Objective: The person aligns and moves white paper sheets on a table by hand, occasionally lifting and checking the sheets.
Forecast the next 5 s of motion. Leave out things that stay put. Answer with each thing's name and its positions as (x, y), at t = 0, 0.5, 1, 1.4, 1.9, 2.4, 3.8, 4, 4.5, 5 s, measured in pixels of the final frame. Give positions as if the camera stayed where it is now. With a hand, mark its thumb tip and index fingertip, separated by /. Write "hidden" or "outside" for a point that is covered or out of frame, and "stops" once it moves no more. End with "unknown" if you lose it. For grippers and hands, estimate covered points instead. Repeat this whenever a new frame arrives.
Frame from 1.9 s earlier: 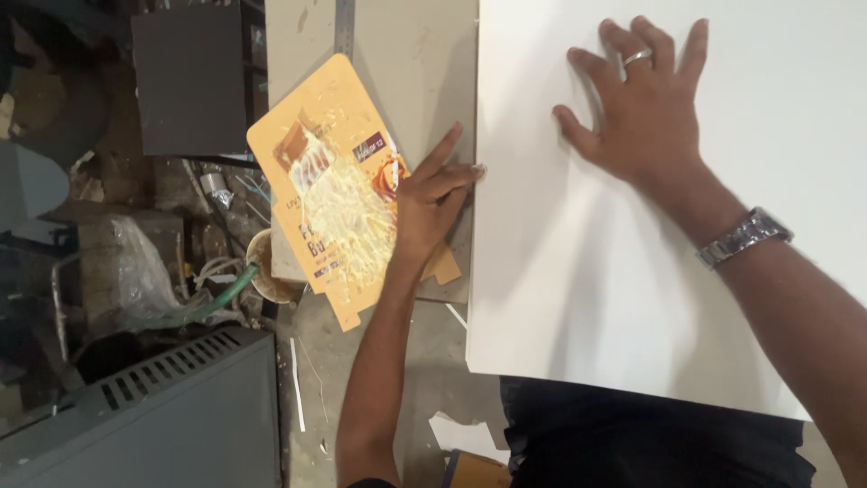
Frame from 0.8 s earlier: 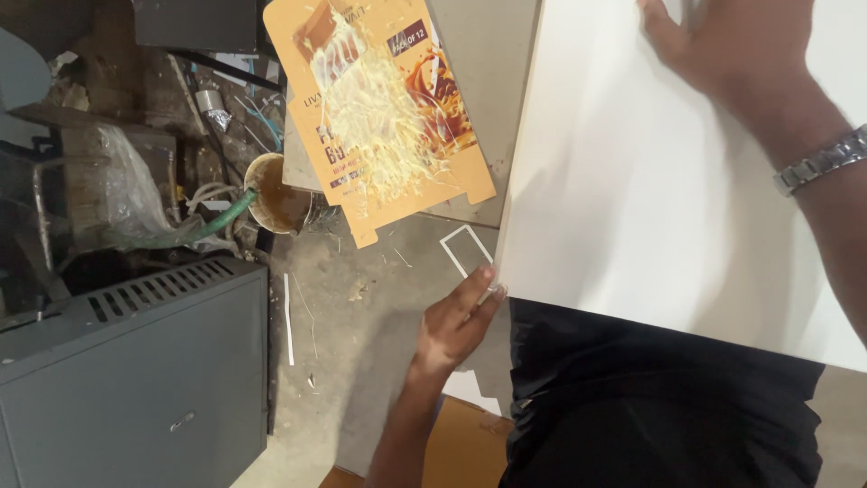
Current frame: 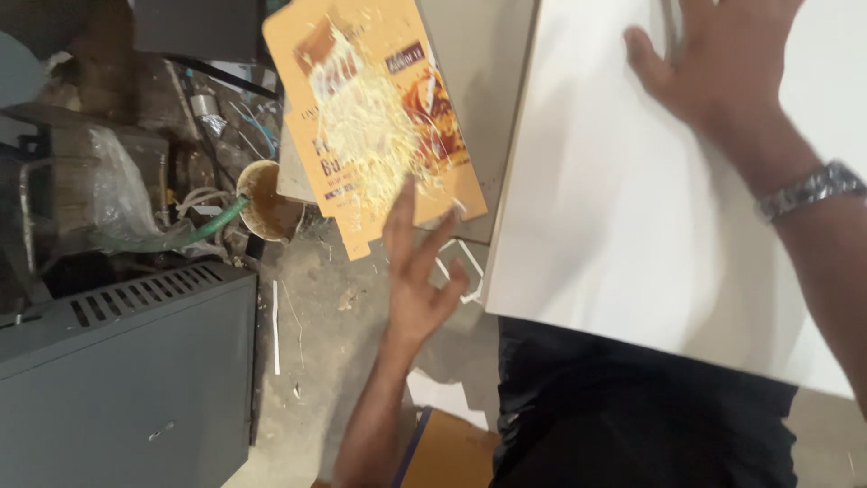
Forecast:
large white folded paper sheet with black print: (677, 190) (677, 190) (677, 190) (677, 190) (677, 190) (677, 190) (677, 190) (677, 190) (677, 190) (701, 149)
left hand: (452, 255)/(460, 223) (365, 115)/(346, 70) (351, 111)/(343, 86) (380, 100)/(389, 36) outside (527, 43)/(557, 8) (487, 330)/(512, 335) (530, 332)/(522, 299) (581, 377)/(562, 317) (561, 361)/(506, 284)
right hand: (653, 45)/(681, 9) (675, 56)/(693, 0) (671, 53)/outside (648, 28)/outside (633, 39)/outside (644, 33)/outside (673, 31)/(708, 21) (653, 127)/(667, 90) (616, 359)/(630, 265) (616, 356)/(626, 266)

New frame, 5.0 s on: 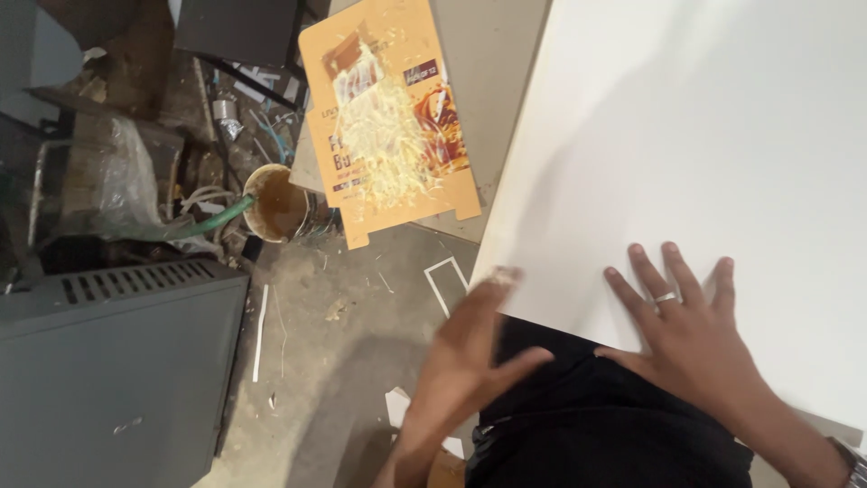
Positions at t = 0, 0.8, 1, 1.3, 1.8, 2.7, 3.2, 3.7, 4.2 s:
large white folded paper sheet with black print: (691, 183) (789, 158) (833, 125) outside outside outside outside outside outside
left hand: (545, 346)/(500, 266) (549, 284)/(526, 250) (558, 199)/(473, 152) (537, 197)/(461, 164) (534, 192)/(465, 157) (542, 206)/(493, 164) (541, 210)/(495, 172) (561, 204)/(533, 166) (431, 170)/(408, 146)
right hand: (598, 357)/(614, 270) (711, 294)/(701, 302) (719, 213)/(724, 214) (621, 58)/(594, 9) outside outside outside outside (556, 68)/(553, 55)

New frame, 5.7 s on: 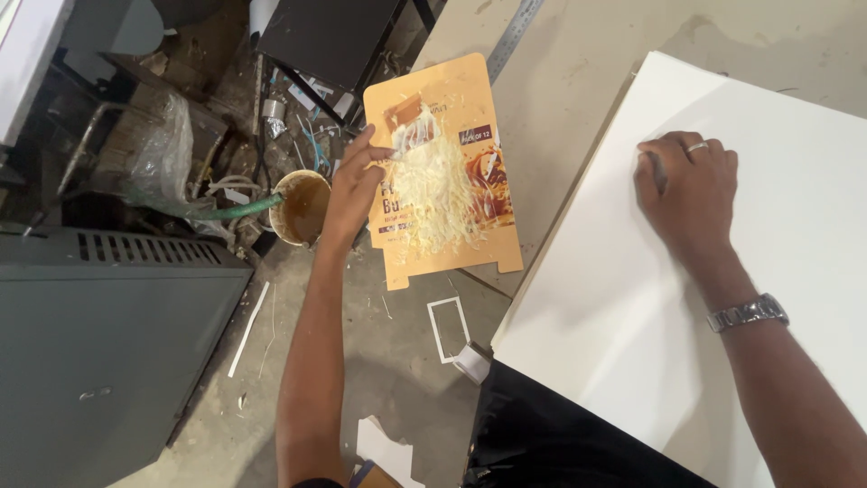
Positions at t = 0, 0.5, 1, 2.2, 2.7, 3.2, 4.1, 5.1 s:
large white folded paper sheet with black print: (711, 278) (711, 278) (711, 278) (711, 278) (749, 292) (745, 304) (716, 303) (716, 303)
left hand: (381, 173)/(393, 157) (390, 237)/(387, 216) (376, 270)/(388, 236) (633, 108)/(622, 45) (481, 347)/(520, 288) (510, 361)/(528, 277) (518, 356)/(528, 270) (632, 89)/(641, 55)
right hand: (644, 160)/(644, 158) (656, 164)/(652, 161) (660, 168)/(654, 160) (711, 145)/(717, 128) unknown

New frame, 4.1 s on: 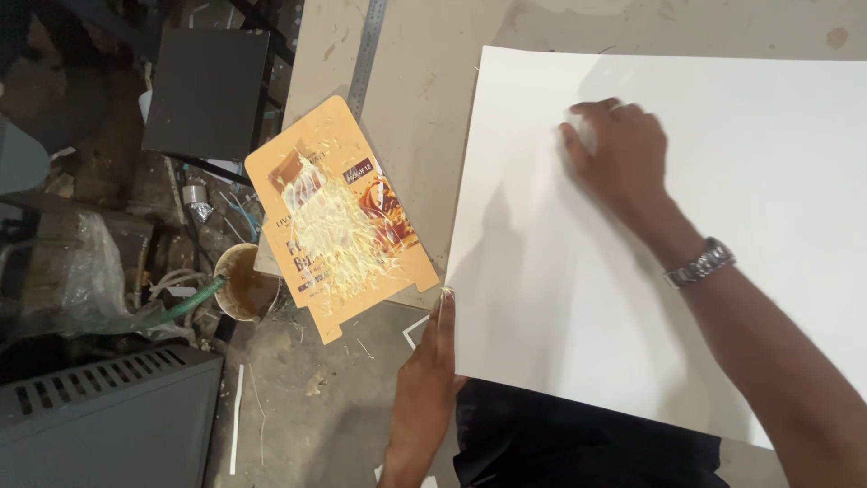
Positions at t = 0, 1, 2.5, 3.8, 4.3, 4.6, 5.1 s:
left hand: (467, 376)/(444, 294) (492, 86)/(489, 53) (476, 136)/(490, 116) (450, 360)/(454, 354) (429, 360)/(448, 356) (429, 351)/(445, 342) (426, 266)/(446, 234)
right hand: (570, 130)/(578, 115) (551, 138)/(569, 102) (563, 135)/(582, 98) unknown

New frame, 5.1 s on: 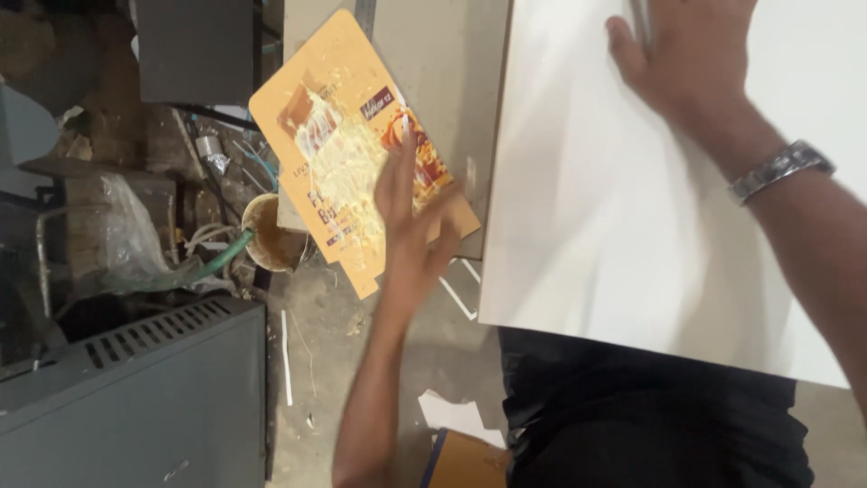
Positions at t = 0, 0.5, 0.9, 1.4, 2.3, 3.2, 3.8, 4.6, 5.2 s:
large white folded paper sheet with black print: (684, 176) (684, 176) (684, 176) (684, 176) (684, 176) outside outside outside outside
left hand: (447, 227)/(466, 191) outside (467, 79)/(501, 61) (434, 319)/(475, 302) (556, 353)/(567, 286) (523, 271)/(455, 244) (539, 256)/(479, 226) (534, 267)/(480, 240) (538, 267)/(491, 236)
right hand: (622, 36)/(645, 7) (611, 40)/outside (601, 42)/(617, 3) (604, 44)/(619, 12) (615, 327)/(611, 246) (611, 101)/(595, 26) outside outside outside

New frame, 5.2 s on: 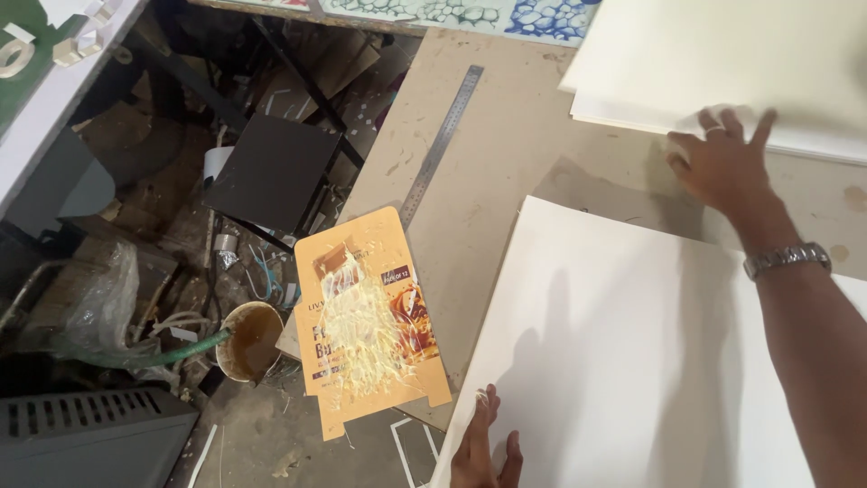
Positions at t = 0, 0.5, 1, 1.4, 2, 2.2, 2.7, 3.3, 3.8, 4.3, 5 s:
left hand: (512, 438)/(480, 395) (515, 430)/(493, 392) (470, 423)/(436, 380) (358, 342)/(333, 316) (368, 310)/(361, 283) (371, 315)/(370, 289) (364, 318)/(357, 307) (394, 391)/(392, 376) (406, 359)/(429, 322) (520, 234)/(536, 212) (543, 200)/(552, 191)
right hand: (666, 157)/(671, 132) (563, 299)/(566, 279) (564, 301)/(570, 276) (569, 301)/(576, 281) (571, 298)/(580, 280) (572, 298)/(581, 280) (575, 296)/(586, 278) (579, 295)/(586, 277) (578, 289)/(589, 274) (581, 293)/(593, 273) (583, 297)/(594, 275)

